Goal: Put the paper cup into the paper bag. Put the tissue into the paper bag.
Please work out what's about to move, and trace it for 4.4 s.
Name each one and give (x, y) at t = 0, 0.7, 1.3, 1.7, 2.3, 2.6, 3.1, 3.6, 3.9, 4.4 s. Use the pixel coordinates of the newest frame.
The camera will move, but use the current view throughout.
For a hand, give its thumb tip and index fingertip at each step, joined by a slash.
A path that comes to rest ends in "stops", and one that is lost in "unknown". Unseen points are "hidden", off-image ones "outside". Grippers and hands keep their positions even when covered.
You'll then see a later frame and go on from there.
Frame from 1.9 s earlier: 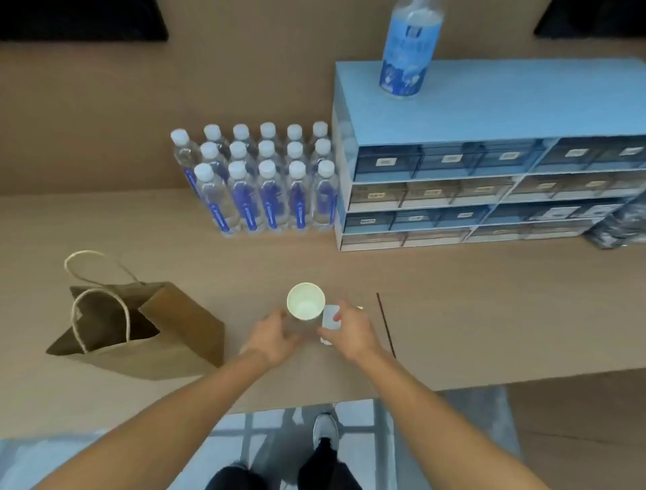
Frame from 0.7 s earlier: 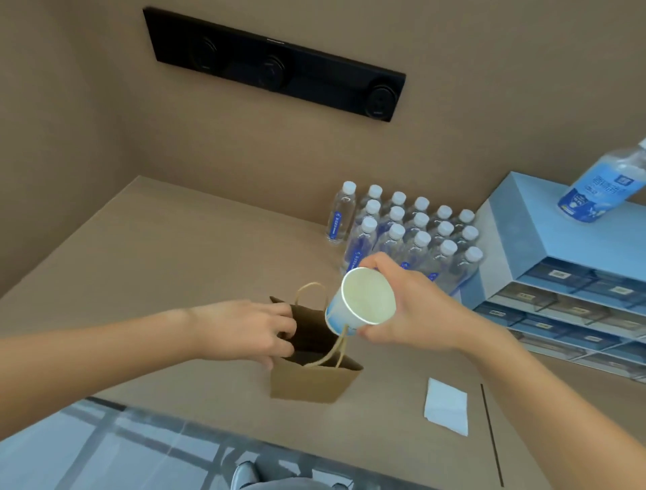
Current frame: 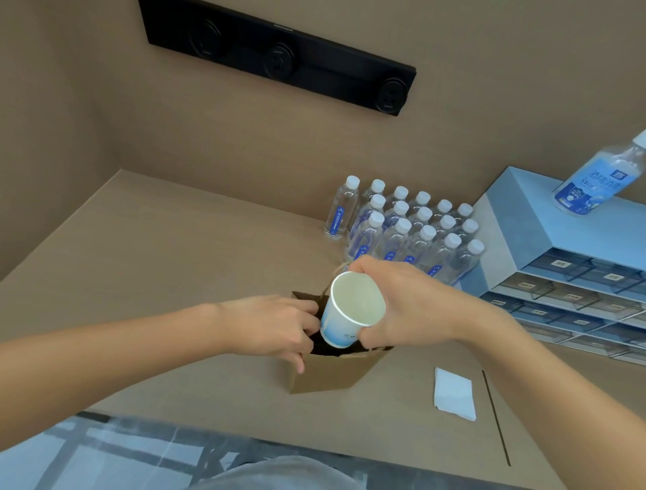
white and blue paper cup: (352, 308) (341, 335) (334, 353) stops
white folded tissue: (454, 393) (454, 393) (454, 393) (454, 393) (425, 347) (332, 308) (333, 328) (346, 338) (352, 343) (358, 348)
brown paper bag with handles: (333, 352) (331, 347) (334, 349) (344, 349) (358, 345) (353, 352) (345, 348) (355, 334) (352, 333) (378, 336)
left hand: (312, 367)/(293, 349) (313, 370)/(296, 354) (304, 367)/(292, 359) (321, 364)/(305, 361) (338, 358)/(322, 355) (329, 361)/(314, 356) (330, 359)/(312, 358) (338, 366)/(315, 366) (340, 366)/(319, 365) (367, 359)/(344, 360)
right hand: (358, 339)/(349, 285) (318, 346)/(321, 341) (319, 331)/(319, 327) (465, 383)/(455, 365) (440, 352)/(433, 340) (390, 294)/(359, 291) (374, 304)/(390, 315) (348, 333)/(345, 330) (337, 333)/(340, 340) (493, 401)/(504, 400)

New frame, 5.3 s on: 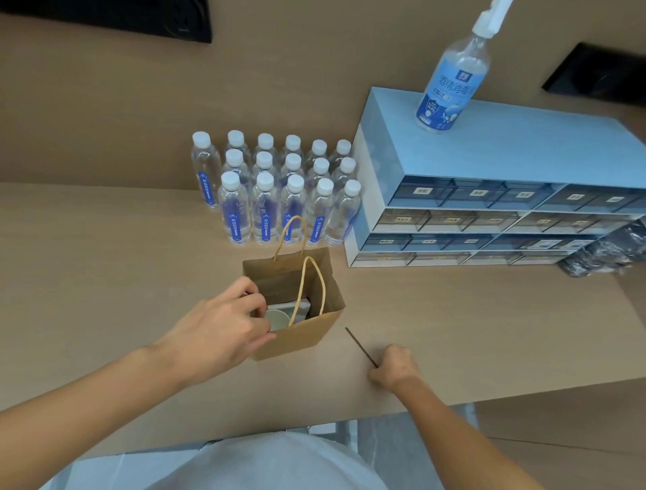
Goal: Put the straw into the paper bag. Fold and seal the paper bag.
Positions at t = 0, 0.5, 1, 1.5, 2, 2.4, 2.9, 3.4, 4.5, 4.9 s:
thin dark straw: (368, 355) (368, 356) (375, 313) (317, 277) hidden hidden hidden hidden hidden hidden
brown paper bag with handles: (293, 303) (298, 300) (296, 300) (294, 302) (295, 304) (292, 302) (290, 314) (287, 318) (281, 341) (285, 336)
left hand: (279, 332)/(255, 339) (284, 329)/(261, 333) (281, 330)/(262, 331) (279, 330)/(260, 331) (281, 324)/(265, 323) (258, 319)/(244, 287) (260, 319)/(270, 306) (252, 324)/(277, 315) (265, 331)/(260, 323) (259, 323)/(262, 315)
right hand: (375, 372)/(382, 370) (383, 369)/(380, 370) (378, 328)/(382, 330) (348, 255)/(350, 266) (324, 246)/(324, 254) (362, 320)/(357, 298) (316, 314)/(316, 307) (331, 315)/(308, 314) (299, 328)/(301, 318) (308, 316)/(308, 309)

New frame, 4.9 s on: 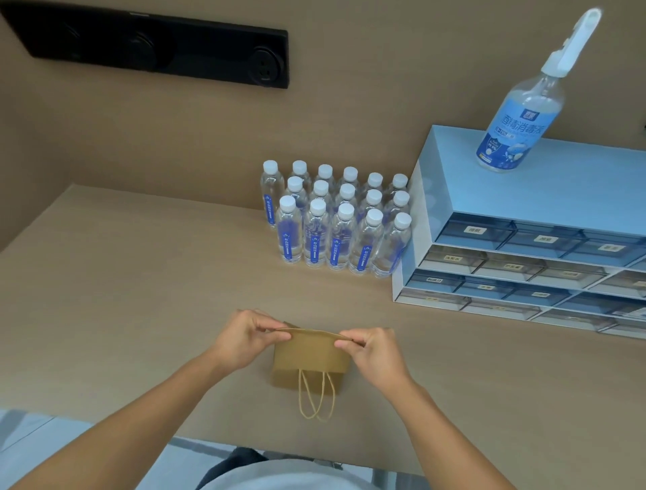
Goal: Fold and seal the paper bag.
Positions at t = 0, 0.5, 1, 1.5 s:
brown paper bag with handles: (310, 357) (250, 288) (211, 269) (206, 271)
left hand: (289, 339)/(292, 331) (226, 266)/(230, 265) (190, 243)/(193, 246) (191, 248)/(186, 246)
right hand: (337, 342)/(339, 335) (279, 268)/(278, 270) (254, 249)/(251, 253) (254, 256)/(252, 257)

